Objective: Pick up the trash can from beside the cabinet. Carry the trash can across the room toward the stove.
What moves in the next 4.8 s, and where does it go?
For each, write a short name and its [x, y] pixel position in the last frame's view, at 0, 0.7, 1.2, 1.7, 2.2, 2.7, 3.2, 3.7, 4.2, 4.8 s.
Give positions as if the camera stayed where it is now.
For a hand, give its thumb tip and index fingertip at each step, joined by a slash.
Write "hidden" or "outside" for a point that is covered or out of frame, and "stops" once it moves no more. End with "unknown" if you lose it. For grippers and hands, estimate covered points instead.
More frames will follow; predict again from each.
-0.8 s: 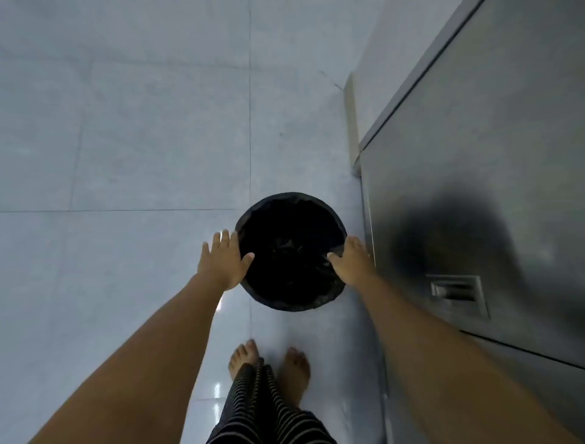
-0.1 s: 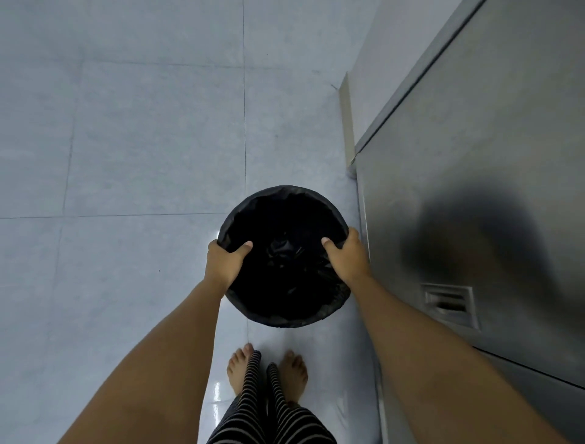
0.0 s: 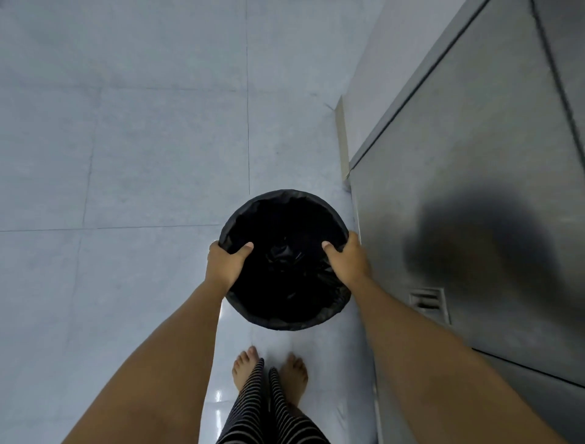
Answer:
round trash can with black liner: [286, 260] [253, 163] outside outside outside outside outside outside outside outside
left hand: [251, 242]/[229, 243] [147, 74]/[116, 114] outside outside outside outside outside outside outside outside
right hand: [324, 240]/[340, 233] [349, 109]/[382, 115] outside outside outside outside outside outside outside outside

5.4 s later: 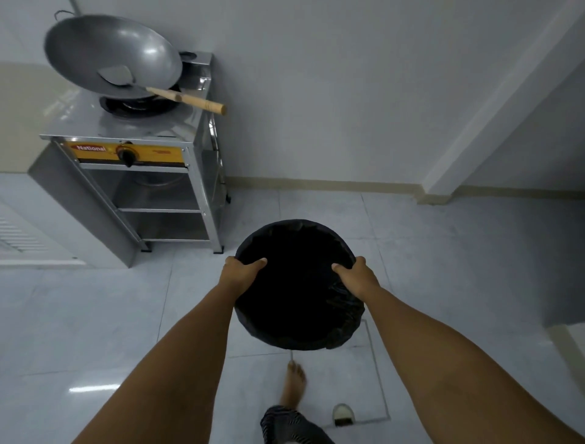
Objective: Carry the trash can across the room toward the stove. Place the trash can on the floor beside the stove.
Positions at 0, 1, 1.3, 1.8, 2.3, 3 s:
round trash can with black liner: [299, 285] [268, 211] [265, 218] [265, 217] [265, 208] [263, 187]
left hand: [266, 256]/[246, 260] [250, 200]/[238, 207] [248, 209]/[236, 215] [248, 216]/[236, 212] [249, 208]/[238, 205] [250, 189]/[237, 184]
right hand: [333, 263]/[351, 263] [283, 198]/[294, 200] [280, 208]/[291, 206] [283, 216]/[293, 209] [281, 208]/[292, 201] [278, 185]/[288, 179]

